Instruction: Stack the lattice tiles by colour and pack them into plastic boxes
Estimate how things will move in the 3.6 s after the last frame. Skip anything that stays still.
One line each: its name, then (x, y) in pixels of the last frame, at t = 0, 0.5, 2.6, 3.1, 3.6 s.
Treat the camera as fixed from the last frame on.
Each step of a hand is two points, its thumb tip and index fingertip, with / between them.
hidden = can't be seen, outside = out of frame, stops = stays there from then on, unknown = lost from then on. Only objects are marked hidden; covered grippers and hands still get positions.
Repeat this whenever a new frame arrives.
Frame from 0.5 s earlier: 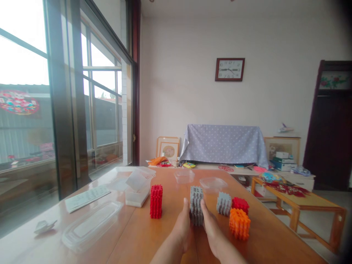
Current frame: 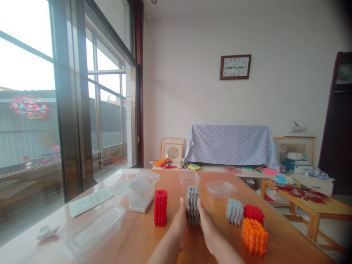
tall grey lattice tile stack: (193, 205) (186, 201) stops
orange lattice tile stack: (254, 237) (254, 237) hidden hidden (207, 207)
left hand: (184, 199)/(196, 200) (178, 195)/(190, 196) unknown

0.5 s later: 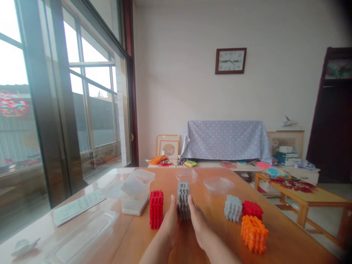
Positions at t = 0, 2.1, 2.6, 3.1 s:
orange lattice tile stack: (254, 234) hidden hidden (206, 206)

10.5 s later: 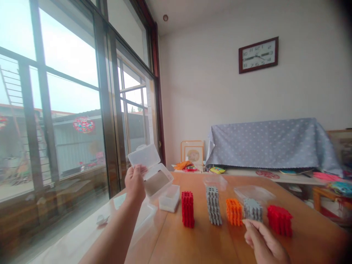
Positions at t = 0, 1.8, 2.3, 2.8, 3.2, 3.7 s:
clear plastic box with hinged lid: (155, 178) (240, 263) (241, 258) stops
left hand: (140, 165)/(144, 167) (208, 214)/(212, 220) (217, 221)/(216, 223) (188, 207)/(185, 202) (186, 226)/(179, 204) (188, 228)/(189, 201)

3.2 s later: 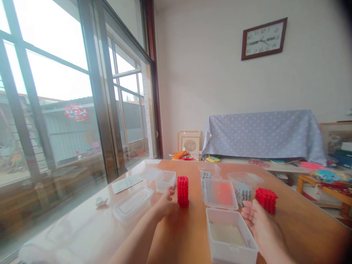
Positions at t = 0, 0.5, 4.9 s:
tall red lattice tile stack: (183, 191) (183, 191) (187, 217)
left hand: (180, 206)/(174, 188) (182, 208)/(184, 186) unknown

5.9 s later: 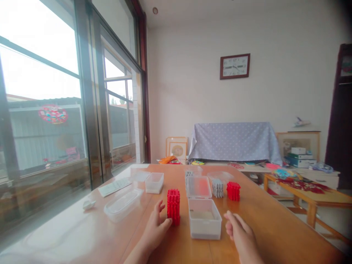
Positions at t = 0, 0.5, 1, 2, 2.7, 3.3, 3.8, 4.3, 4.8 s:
red lattice tile: hidden hidden (171, 192) (193, 205) (193, 211) stops
red lattice tile: hidden hidden hidden hidden hidden hidden (174, 194) (173, 194) (191, 198)
left hand: (171, 218)/(163, 202) (169, 202)/(162, 191) (169, 207)/(164, 195) (169, 206)/(165, 195) (170, 206)/(169, 197) stops
right hand: (229, 213)/(225, 219) (190, 192)/(188, 186) (176, 197)/(171, 185) (201, 213)/(197, 207) (204, 217)/(203, 219) (194, 208)/(199, 216) (186, 199)/(184, 196) (177, 200)/(172, 190) (196, 202)/(193, 198)

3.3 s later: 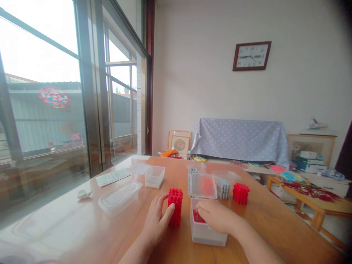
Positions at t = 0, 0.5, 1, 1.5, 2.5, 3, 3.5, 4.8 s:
red lattice tile: hidden (176, 192) (175, 192) (196, 199) (198, 209) (199, 214) hidden (198, 216)
right hand: (199, 210)/(205, 221) (190, 200)/(188, 196) (179, 200)/(174, 188) (202, 205)/(198, 200) unknown

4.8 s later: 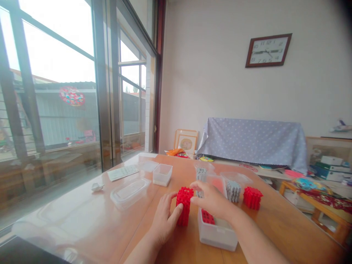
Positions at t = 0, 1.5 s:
red lattice tile: (186, 192) (207, 215)
right hand: (194, 200)/(191, 189) (209, 210)/(208, 217)

